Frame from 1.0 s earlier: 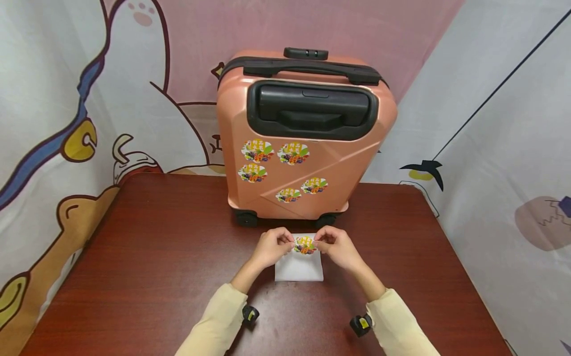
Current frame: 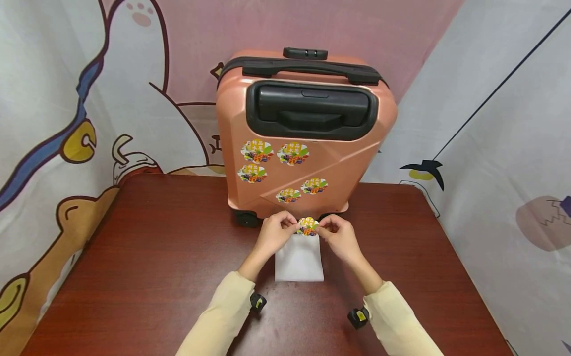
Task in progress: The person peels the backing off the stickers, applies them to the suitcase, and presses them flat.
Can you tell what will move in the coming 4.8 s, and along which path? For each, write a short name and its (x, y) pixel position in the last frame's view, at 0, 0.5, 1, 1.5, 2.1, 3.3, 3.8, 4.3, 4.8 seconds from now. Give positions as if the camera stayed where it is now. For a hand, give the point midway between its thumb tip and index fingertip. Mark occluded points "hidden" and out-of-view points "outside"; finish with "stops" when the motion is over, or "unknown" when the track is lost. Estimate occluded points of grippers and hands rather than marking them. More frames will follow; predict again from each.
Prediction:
colorful fruit sticker: (308, 226) (310, 214) (310, 208) (311, 206) stops
left hand: (304, 226) (308, 213) (310, 208) (310, 206) stops
right hand: (325, 228) (326, 217) (326, 211) (325, 209) (323, 207) (322, 205) (322, 204) (323, 204) (326, 205)

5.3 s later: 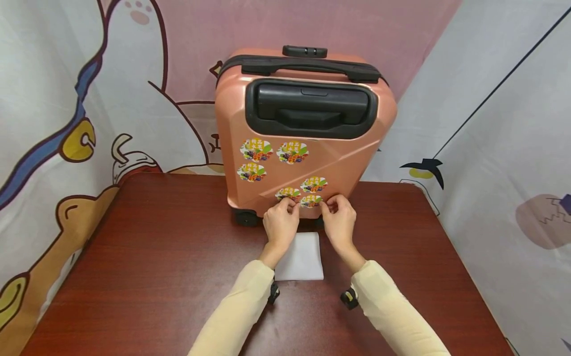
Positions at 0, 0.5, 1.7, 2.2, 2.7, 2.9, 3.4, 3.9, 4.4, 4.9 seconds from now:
right hand: (331, 203) (332, 204) (321, 209) (320, 199) (318, 207) (318, 211) (319, 209) (316, 201) (318, 210) (321, 202)

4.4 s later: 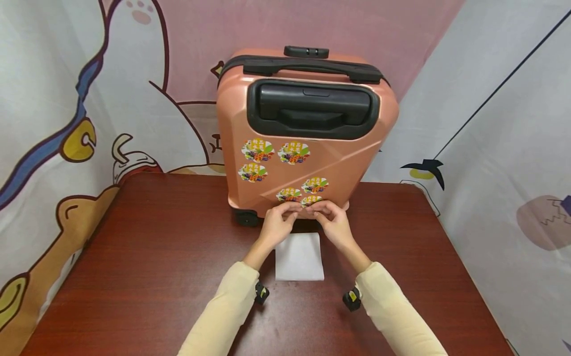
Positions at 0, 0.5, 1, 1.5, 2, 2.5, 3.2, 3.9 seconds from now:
right hand: (319, 210) (322, 202) (324, 211) (328, 200) (330, 210) (332, 200) (336, 202) unknown

